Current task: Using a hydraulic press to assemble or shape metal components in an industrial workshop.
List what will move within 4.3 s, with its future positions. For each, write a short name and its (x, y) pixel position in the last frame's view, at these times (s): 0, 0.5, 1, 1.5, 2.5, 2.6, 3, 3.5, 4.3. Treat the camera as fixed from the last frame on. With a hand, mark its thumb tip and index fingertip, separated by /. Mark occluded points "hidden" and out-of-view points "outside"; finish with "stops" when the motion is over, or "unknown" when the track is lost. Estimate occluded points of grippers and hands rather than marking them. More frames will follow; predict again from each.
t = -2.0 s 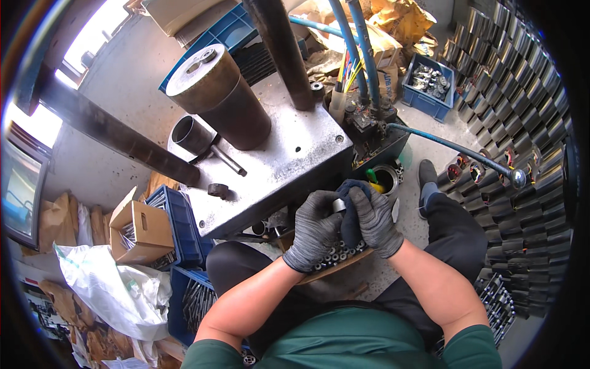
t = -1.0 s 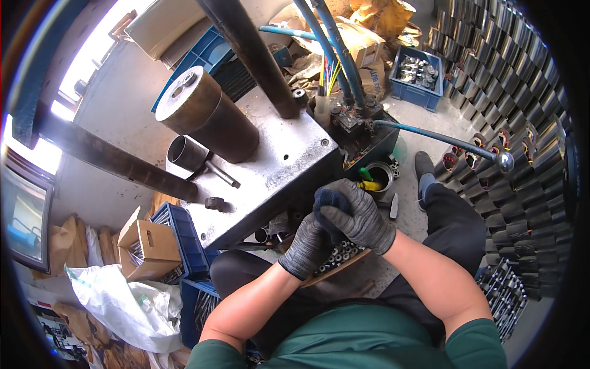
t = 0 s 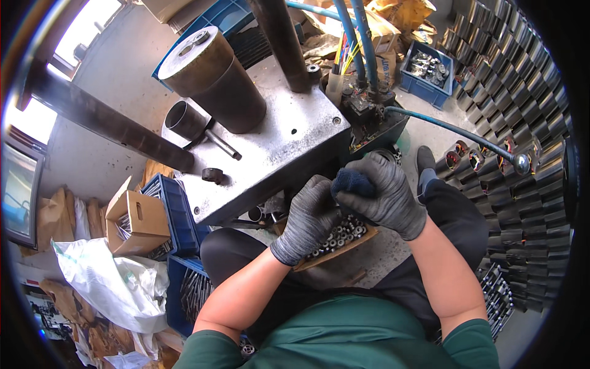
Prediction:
round steel die disc with holes: (346, 200) (338, 188) (330, 181) (310, 170) (278, 153) (275, 154) (280, 149) (280, 150) (268, 151)
dark blue cloth: (353, 184) (371, 184) (365, 182) (353, 181) (371, 185) (368, 187) (362, 205) (361, 205) (350, 208)
left hand: (351, 209)/(342, 189) (345, 199)/(333, 179) (327, 182)/(327, 166) (336, 192)/(347, 190) (281, 150)/(262, 130) (282, 154)/(260, 136) (287, 155)/(272, 134) (288, 150)/(275, 132) (271, 153)/(263, 133)
right hand: (344, 192)/(349, 166) (363, 166)/(369, 149) (356, 174)/(362, 160) (344, 180)/(345, 161) (366, 182)/(372, 160) (365, 186)/(371, 165) (361, 200)/(366, 185) (357, 204)/(362, 188) (350, 213)/(353, 196)

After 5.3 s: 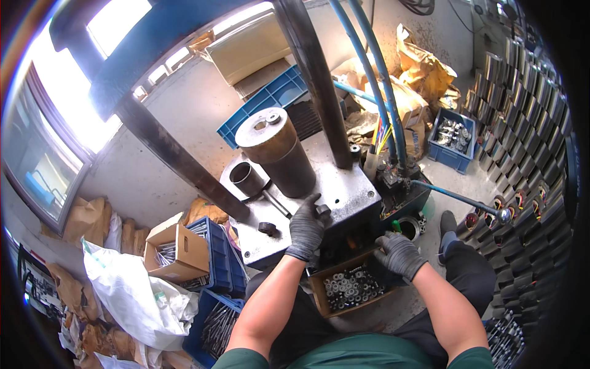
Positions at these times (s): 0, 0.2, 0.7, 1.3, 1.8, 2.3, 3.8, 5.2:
round steel die disc with holes: (323, 212) (327, 208) (245, 126) (252, 128) (260, 124) stops
left hand: (327, 212)/(318, 197) (334, 212)/(317, 194) (250, 134)/(240, 124) (253, 127)/(250, 122) (265, 122)/(257, 116) (216, 217)/(220, 216) (229, 340)/(226, 336) (356, 235)/(354, 230)
right hand: (377, 253)/(379, 241) (382, 249)/(380, 241) (369, 272)/(368, 257) (363, 283)/(361, 269) (363, 282)/(362, 271) (367, 264)/(357, 262) (365, 298)/(361, 297) (386, 232)/(382, 222)

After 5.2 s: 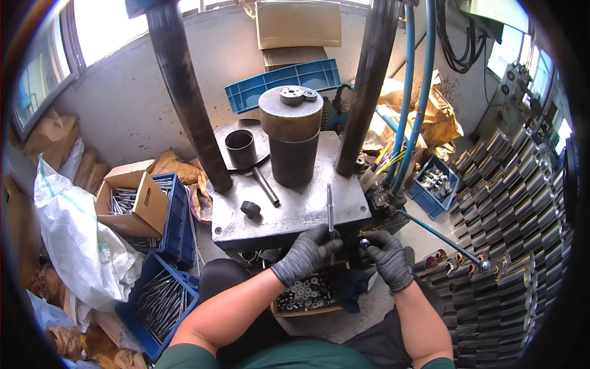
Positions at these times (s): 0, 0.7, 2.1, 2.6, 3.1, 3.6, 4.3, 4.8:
slim steel shaft: (330, 210) (364, 256) (299, 226) (294, 219) (293, 213) (287, 199) (280, 86) (285, 79)
dark steel tube: (265, 185) (265, 185) (265, 185) (264, 184) (265, 180) (282, 156) (247, 42) (284, 34)
small steel bearing: (365, 244) (376, 236) (296, 221) (287, 211) (288, 206) (287, 197) (268, 63) (285, 64)
blue lever with ball knob: (442, 238) (442, 238) (442, 238) (442, 238) (425, 228) (432, 227) (427, 227) (427, 227)
left hand: (340, 243)/(337, 237) (361, 284)/(356, 276) (311, 227)/(313, 231) (301, 213)/(302, 221) (304, 212)/(303, 218) (296, 211)/(291, 204) (279, 71)/(267, 59) (290, 78)/(284, 64)
right hand: (367, 248)/(364, 238) (385, 235)/(382, 223) (373, 249)/(369, 246) (383, 247)/(379, 242) (443, 260)/(442, 254) (458, 246)/(459, 218) (441, 254)/(444, 240) (444, 258)/(447, 238)

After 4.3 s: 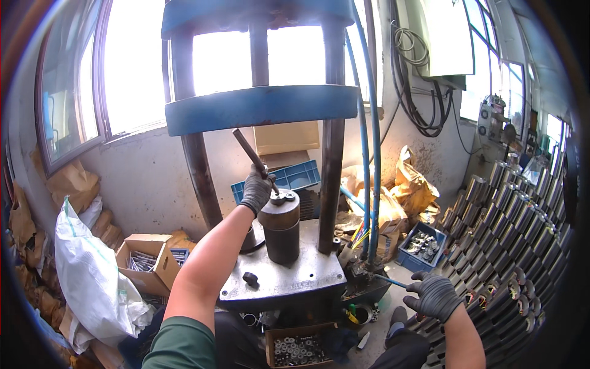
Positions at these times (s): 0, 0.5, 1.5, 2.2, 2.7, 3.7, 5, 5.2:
slim steel shaft: (274, 187) (277, 182) (273, 176) (280, 178) (282, 179) (281, 180) hidden hidden
dark steel tube: (249, 150) (276, 144) (266, 144) (278, 145) (280, 145) (280, 152) stops
small steel bearing: (265, 170) (277, 170) (271, 170) (279, 172) (281, 172) (280, 176) hidden hidden
blue lever with ball knob: (398, 283) (398, 283) (400, 285) (398, 296) (399, 297) (400, 275) (400, 295) (400, 294)
left hand: (273, 176)/(264, 166) (281, 181)/(276, 170) (281, 178)/(279, 179) (286, 182)/(282, 178) (287, 181)/(282, 177) (289, 181)/(281, 178) (278, 175)/(283, 177) (280, 176)/(284, 177)
right hand: (406, 300)/(411, 289) (409, 302)/(413, 287) (409, 306)/(411, 296) (409, 334)/(412, 328) (408, 331)/(417, 329) (422, 257)/(423, 249) (417, 326)/(415, 318) (416, 327)/(415, 321)

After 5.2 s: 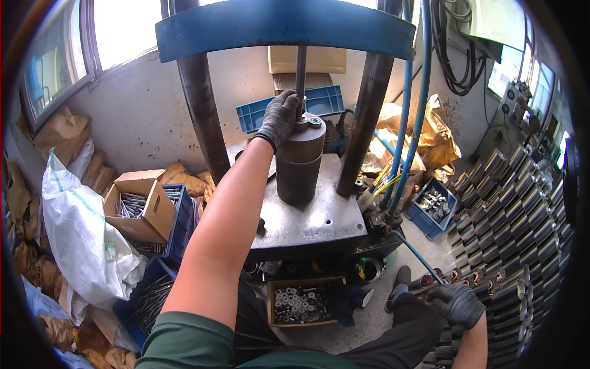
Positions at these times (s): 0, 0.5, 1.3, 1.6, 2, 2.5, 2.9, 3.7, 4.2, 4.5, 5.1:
blue lever with ball knob: (421, 259) (421, 258) (422, 260) (435, 240) (438, 209) (436, 208) (439, 210) (437, 246) (433, 253) stops
left hand: (299, 97)/(304, 100) (295, 99)/(303, 103) (295, 100)/(302, 103) (296, 99)/(302, 102) (298, 101)/(305, 99) (290, 98)/(294, 93) (306, 186)/(308, 176) (274, 122)/(275, 113) (301, 205)/(303, 198) (318, 225)/(312, 222) (325, 231)/(313, 227)
right hand: (434, 302)/(433, 295) (436, 299)/(434, 292) (436, 302)/(433, 295) (466, 220)/(467, 214) (468, 147)/(468, 149) (460, 146)/(466, 157) (461, 158)/(465, 162) (463, 235)/(464, 228) (415, 275)/(416, 262) (323, 311)/(317, 306) (283, 314)/(282, 313)

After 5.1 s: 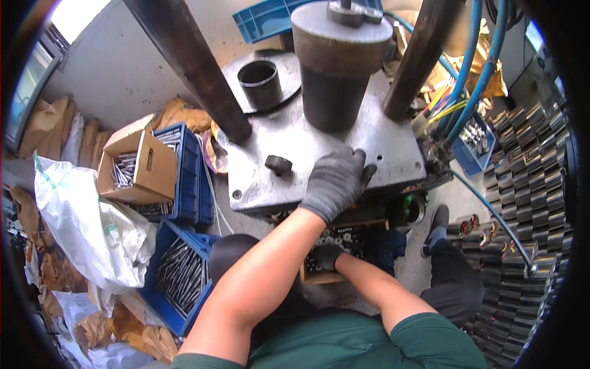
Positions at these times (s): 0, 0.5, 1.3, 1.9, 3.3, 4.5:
round steel die disc with holes: (345, 13) (345, 13) (368, 36) (390, 62) (345, 34) (357, 7)
slim steel shaft: (346, 4) (346, 4) (358, 24) (371, 47) (325, 26) (358, 21)
left hand: (379, 169)/(363, 163) (378, 165)/(361, 159) (363, 1)/(352, 4) (371, 25)/(336, 7) outside outside
right hand: (319, 256)/(318, 255) (337, 261)/(333, 255) (368, 32)/(365, 24) (365, 25)/(365, 19) (389, 49)/(396, 34) (513, 242)/(521, 219)

